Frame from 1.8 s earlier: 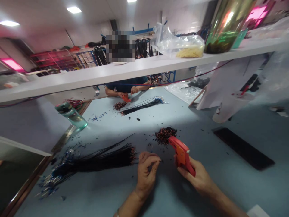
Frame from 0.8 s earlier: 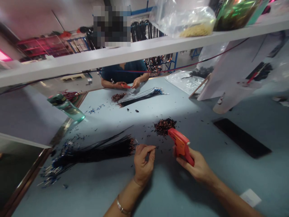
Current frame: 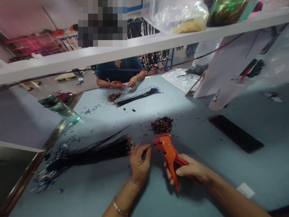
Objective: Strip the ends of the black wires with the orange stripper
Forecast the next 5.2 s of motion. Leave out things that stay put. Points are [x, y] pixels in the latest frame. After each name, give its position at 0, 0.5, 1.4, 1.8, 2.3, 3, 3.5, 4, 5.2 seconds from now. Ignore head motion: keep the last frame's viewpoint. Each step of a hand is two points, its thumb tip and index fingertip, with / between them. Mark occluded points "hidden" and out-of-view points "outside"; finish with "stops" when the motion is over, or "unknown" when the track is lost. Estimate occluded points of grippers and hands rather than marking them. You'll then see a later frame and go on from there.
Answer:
orange and red wire stripper: [171, 156] [171, 155] [171, 157] [171, 158] [172, 156] [173, 154] [176, 150] [165, 163] [165, 159]
left hand: [143, 149]/[145, 148] [143, 149]/[146, 148] [144, 150]/[146, 151] [144, 150]/[146, 151] [144, 150]/[146, 151] [144, 150]/[146, 151] [144, 149]/[145, 149] [151, 155]/[150, 154] [158, 160]/[156, 160]
right hand: [170, 174]/[160, 167] [171, 176]/[161, 169] [167, 170]/[163, 171] [164, 171]/[167, 175] [163, 168]/[173, 179] [166, 165]/[172, 174] [167, 166]/[166, 165] [166, 164]/[159, 152] [164, 159]/[160, 153]

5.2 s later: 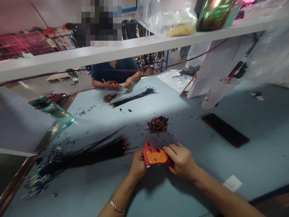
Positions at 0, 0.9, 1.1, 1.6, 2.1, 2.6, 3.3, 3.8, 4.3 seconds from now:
orange and red wire stripper: [160, 157] [160, 151] [166, 147] [172, 141] [171, 152] [165, 156] [173, 146] [184, 142] [194, 143]
thin black wire: hidden hidden [147, 147] [141, 145] [135, 142] [136, 142] [137, 141] [140, 142] [141, 142]
left hand: [154, 158]/[152, 159] [148, 152]/[150, 155] [142, 147]/[142, 152] [136, 147]/[137, 149] [129, 144]/[131, 145] [130, 143]/[132, 144] [132, 143]/[133, 145] [135, 144]/[136, 145] [135, 143]/[137, 144]
right hand: [160, 156]/[156, 151] [161, 157]/[158, 154] [161, 155]/[158, 149] [170, 155]/[160, 148] [172, 164]/[162, 145] [162, 165]/[162, 154] [171, 154]/[171, 147] [183, 149]/[180, 141] [186, 148]/[176, 142]

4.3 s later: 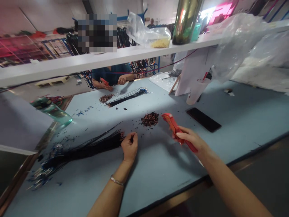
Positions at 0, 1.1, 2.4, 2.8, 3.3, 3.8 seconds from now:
orange and red wire stripper: [176, 130] [156, 136] [154, 136] [152, 139] [152, 141] [153, 141]
thin black wire: [135, 134] [142, 135] [135, 134] [136, 134] stops
left hand: [130, 135]/[131, 136] [135, 138]/[137, 138] [129, 136]/[130, 137] [130, 136]/[132, 136] [132, 137]/[134, 137] [132, 138]/[134, 138]
right hand: [170, 134]/[164, 131] [155, 147]/[144, 138] [154, 144]/[144, 140] [154, 150]/[143, 146] [153, 151]/[143, 147] [152, 150]/[143, 149]

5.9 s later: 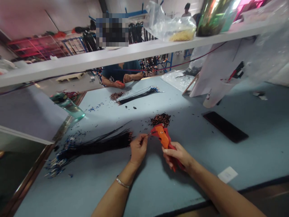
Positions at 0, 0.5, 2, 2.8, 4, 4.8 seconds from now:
orange and red wire stripper: [166, 143] [167, 138] [159, 145] [171, 133] [163, 147] [163, 147]
thin black wire: [147, 136] [148, 137] hidden [152, 141] [147, 136] [148, 137]
left hand: [141, 137]/[142, 139] [142, 139]/[143, 140] [153, 146]/[151, 147] [146, 140]/[146, 145] [140, 136]/[140, 143] [141, 136]/[141, 143]
right hand: [157, 151]/[160, 153] [158, 153]/[157, 147] [159, 150]/[153, 144] [161, 144]/[159, 139] [160, 158]/[153, 154] [159, 157]/[154, 154]

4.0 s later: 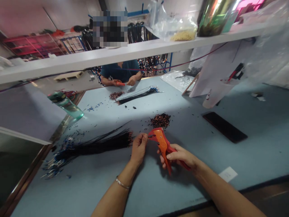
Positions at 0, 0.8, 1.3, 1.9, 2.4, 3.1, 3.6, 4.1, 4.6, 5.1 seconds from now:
orange and red wire stripper: [164, 147] [164, 147] [164, 147] [164, 147] [164, 146] [171, 138] [170, 138] [161, 157] [166, 155] [166, 155]
thin black wire: [147, 136] [148, 137] [148, 137] [147, 137] [147, 136] [147, 136] [147, 136] [149, 138] [158, 144] [160, 146]
left hand: [141, 136]/[140, 143] [141, 136]/[141, 143] [141, 136]/[142, 143] [141, 135]/[142, 142] [141, 135]/[141, 143] [141, 136]/[141, 139] [141, 136]/[141, 139] [142, 139]/[143, 140] [150, 146]/[151, 148] [152, 149]/[154, 149]
right hand: [160, 158]/[153, 154] [159, 157]/[154, 155] [158, 156]/[155, 154] [155, 156]/[158, 159] [155, 156]/[159, 159] [164, 146]/[161, 144] [162, 150]/[160, 147] [158, 164]/[155, 152] [159, 145]/[157, 144] [159, 145]/[158, 148]

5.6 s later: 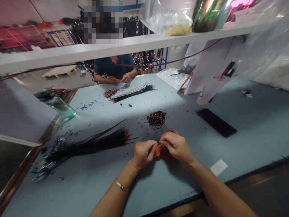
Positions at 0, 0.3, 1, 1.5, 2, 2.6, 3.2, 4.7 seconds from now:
thin black wire: [158, 143] [158, 142] [154, 140] [157, 142] [157, 143] [158, 144] [158, 144] [149, 136]
left hand: [149, 147]/[152, 147] [150, 146]/[152, 148] [146, 144]/[148, 145] [148, 146]/[150, 148] [149, 147]/[150, 149] [150, 147]/[150, 149] [150, 147]/[150, 149] [142, 138]/[143, 141]
right hand: [156, 141]/[155, 145] [155, 140]/[155, 145] [156, 140]/[151, 138] [155, 142]/[152, 143] [155, 143]/[153, 145] [156, 143]/[153, 144] [156, 143]/[154, 145] [160, 133]/[157, 130]

